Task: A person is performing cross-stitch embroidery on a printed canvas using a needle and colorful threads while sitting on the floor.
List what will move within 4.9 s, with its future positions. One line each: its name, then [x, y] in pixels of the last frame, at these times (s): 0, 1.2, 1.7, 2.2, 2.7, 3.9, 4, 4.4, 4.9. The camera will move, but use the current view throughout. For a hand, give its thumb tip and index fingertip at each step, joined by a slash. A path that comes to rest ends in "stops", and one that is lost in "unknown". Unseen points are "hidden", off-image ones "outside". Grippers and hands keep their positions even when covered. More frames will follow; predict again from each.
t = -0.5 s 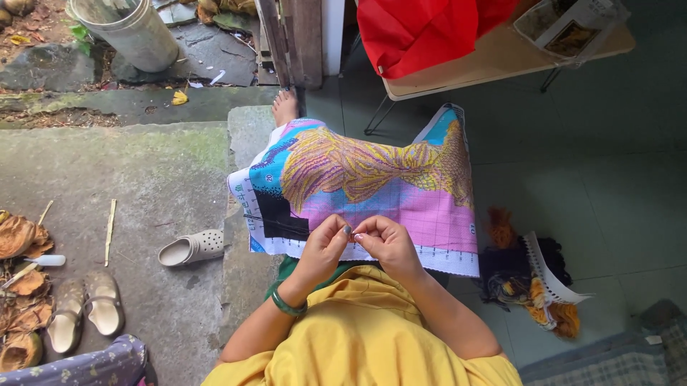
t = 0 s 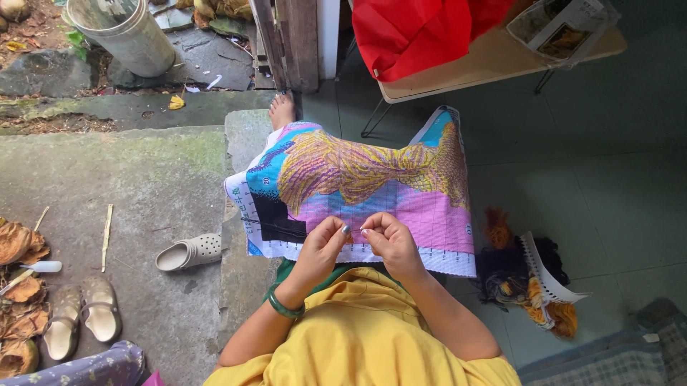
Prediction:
left hand: [345, 230]/[351, 237] [345, 236]/[351, 244] [345, 235]/[352, 243] [346, 230]/[353, 237] [351, 238]/[355, 237] [347, 244]/[351, 243] stops
right hand: [366, 233]/[361, 228] [360, 231]/[354, 231] [359, 231]/[354, 232] [362, 229]/[357, 231] [361, 234]/[354, 235] [358, 242]/[352, 236] stops

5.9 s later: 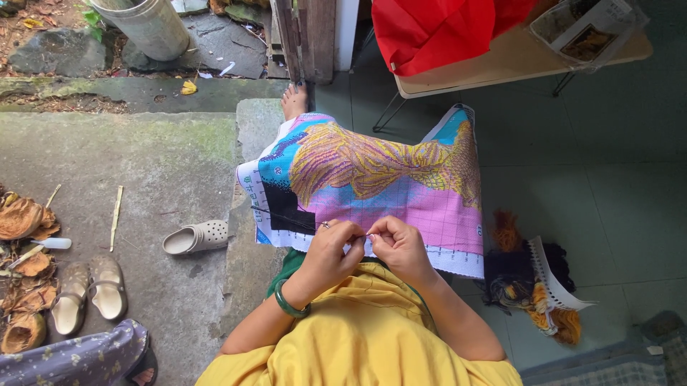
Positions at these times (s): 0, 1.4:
embroidery needle: [366, 235] [384, 248]
black embroidery thread: [364, 235] [397, 232]
left hand: [362, 241]/[365, 239] [375, 252]/[380, 249]
right hand: [373, 241]/[367, 237] [415, 213]/[415, 210]

